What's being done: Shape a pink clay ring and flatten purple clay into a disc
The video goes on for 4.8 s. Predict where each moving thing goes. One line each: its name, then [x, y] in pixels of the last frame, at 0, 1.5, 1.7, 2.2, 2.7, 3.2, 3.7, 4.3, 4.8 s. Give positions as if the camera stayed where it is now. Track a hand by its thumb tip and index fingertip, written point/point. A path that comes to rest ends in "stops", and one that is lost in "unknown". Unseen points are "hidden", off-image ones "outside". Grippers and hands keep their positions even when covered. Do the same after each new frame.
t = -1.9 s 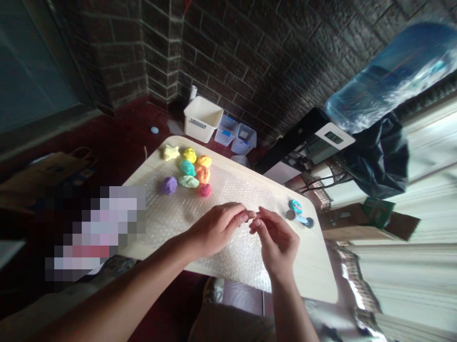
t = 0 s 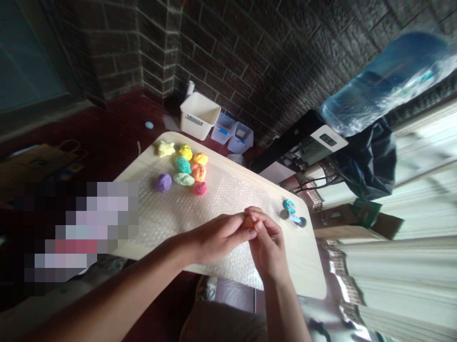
peach-pink clay rope: [251, 220] [246, 221] [245, 220] [241, 218] [241, 222] [244, 220] [199, 211] [195, 209] [198, 214]
left hand: [258, 231]/[259, 236] [243, 223]/[243, 227] [246, 226]/[248, 226] [244, 223]/[245, 221] [239, 224]/[240, 226] [242, 226]/[242, 227] [235, 226]/[239, 232] [233, 224]/[236, 229] [228, 227]/[237, 232]
right hand: [255, 222]/[249, 215] [256, 223]/[254, 216] [253, 226]/[253, 215] [251, 225]/[252, 215] [250, 222]/[247, 219] [248, 224]/[249, 217] [249, 224]/[246, 217] [243, 225]/[242, 221] [245, 231]/[246, 222]

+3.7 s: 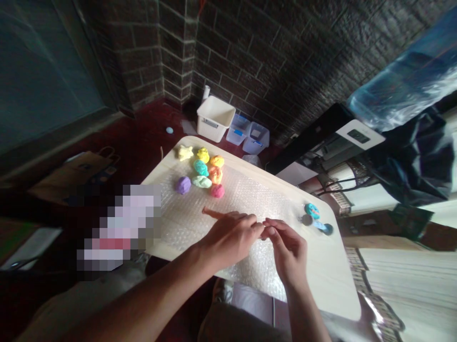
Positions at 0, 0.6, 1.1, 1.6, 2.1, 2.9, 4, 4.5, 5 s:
peach-pink clay rope: [217, 215] [213, 212] [217, 218] [274, 235] [272, 239] [251, 241] [259, 224] [242, 218] [242, 219]
left hand: [253, 232]/[258, 238] [252, 229]/[254, 234] [247, 232]/[256, 238] [270, 239]/[269, 252] [280, 241]/[270, 257] [269, 230]/[263, 236] [267, 228]/[259, 237] [254, 224]/[256, 221] [255, 224]/[257, 222]
right hand: [269, 230]/[266, 223] [263, 231]/[261, 227] [265, 238]/[266, 228] [280, 241]/[272, 227] [275, 239]/[258, 223] [270, 226]/[261, 217] [270, 228]/[265, 224] [259, 224]/[255, 218] [261, 224]/[258, 219]

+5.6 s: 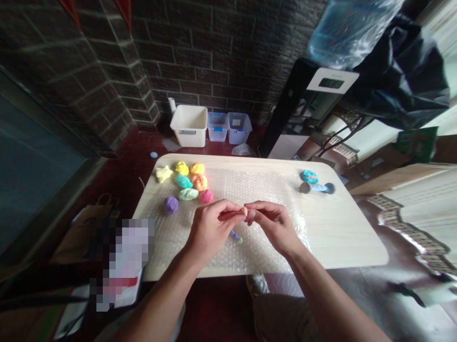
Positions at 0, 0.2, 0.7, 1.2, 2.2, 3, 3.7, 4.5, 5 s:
peach-pink clay rope: [231, 215] [232, 216] [239, 212] [249, 199] [242, 199] [241, 197] [242, 199] [245, 198] [239, 198]

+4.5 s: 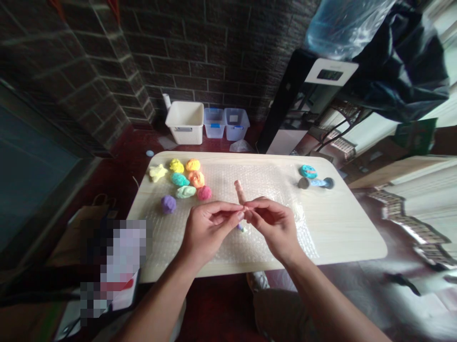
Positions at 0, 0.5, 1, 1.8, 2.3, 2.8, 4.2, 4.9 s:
peach-pink clay rope: [241, 196] [236, 196] [246, 208] [239, 211] [240, 211] [236, 215] stops
left hand: [245, 214]/[245, 210] [243, 210]/[243, 210] [245, 214]/[249, 199] [238, 212]/[246, 210] [238, 213]/[247, 211] [236, 215]/[239, 221] [238, 217]/[243, 212] [237, 213]/[243, 216]
right hand: [246, 214]/[246, 208] [242, 213]/[239, 209] [259, 205]/[256, 205] [249, 213]/[247, 208] [249, 212]/[245, 203] stops

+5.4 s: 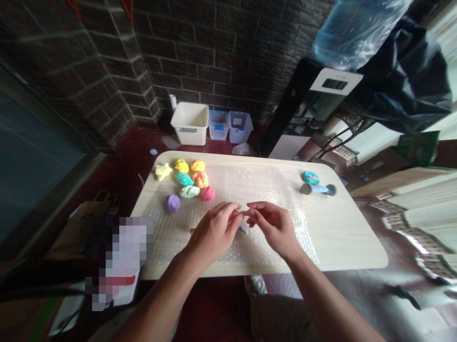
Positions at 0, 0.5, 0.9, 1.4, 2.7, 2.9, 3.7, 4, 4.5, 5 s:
peach-pink clay rope: [239, 214] [241, 216] [240, 214] [247, 217] [249, 215] [245, 223] [239, 224] [242, 210] [246, 208] [238, 211]
left hand: [239, 215]/[244, 213] [240, 217]/[243, 222] [238, 214]/[243, 220] [241, 219]/[246, 231] [249, 219]/[251, 233] [253, 227]/[251, 233] [257, 225]/[255, 226] [251, 217]/[246, 213] [253, 224]/[252, 229] [238, 206]/[236, 213]
right hand: [250, 211]/[247, 209] [250, 209]/[245, 211] [250, 209]/[246, 209] [258, 216]/[244, 210] [261, 212]/[248, 201] [257, 219]/[248, 210] [262, 219]/[252, 218] [260, 215]/[256, 212] [255, 220]/[255, 227] [262, 199]/[250, 194]

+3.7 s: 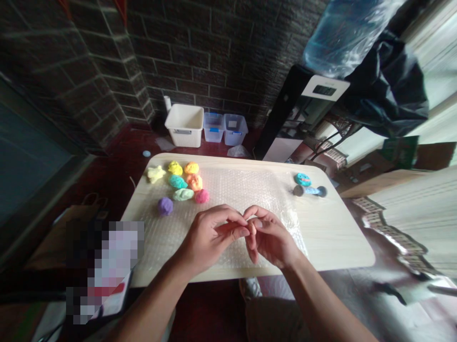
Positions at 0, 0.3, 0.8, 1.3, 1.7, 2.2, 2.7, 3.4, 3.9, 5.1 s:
peach-pink clay rope: [232, 227] [235, 213] [239, 211] [231, 213] [240, 215] [252, 208] [263, 210] [266, 208] [265, 208] [269, 207]
left hand: [249, 228]/[247, 228] [243, 220]/[239, 216] [245, 227]/[244, 231] [230, 209]/[229, 216] [238, 226]/[241, 223] [255, 230]/[256, 232] [264, 233]/[264, 230] [267, 227]/[265, 226] [266, 228]/[268, 233] [268, 225]/[270, 223]
right hand: [254, 222]/[245, 220] [252, 218]/[249, 214] [247, 222]/[247, 229] [255, 201]/[244, 196] [253, 201]/[241, 198] [257, 202]/[252, 194] [273, 235]/[264, 226] [273, 230]/[270, 229] [272, 230]/[271, 234] [275, 229]/[268, 227]

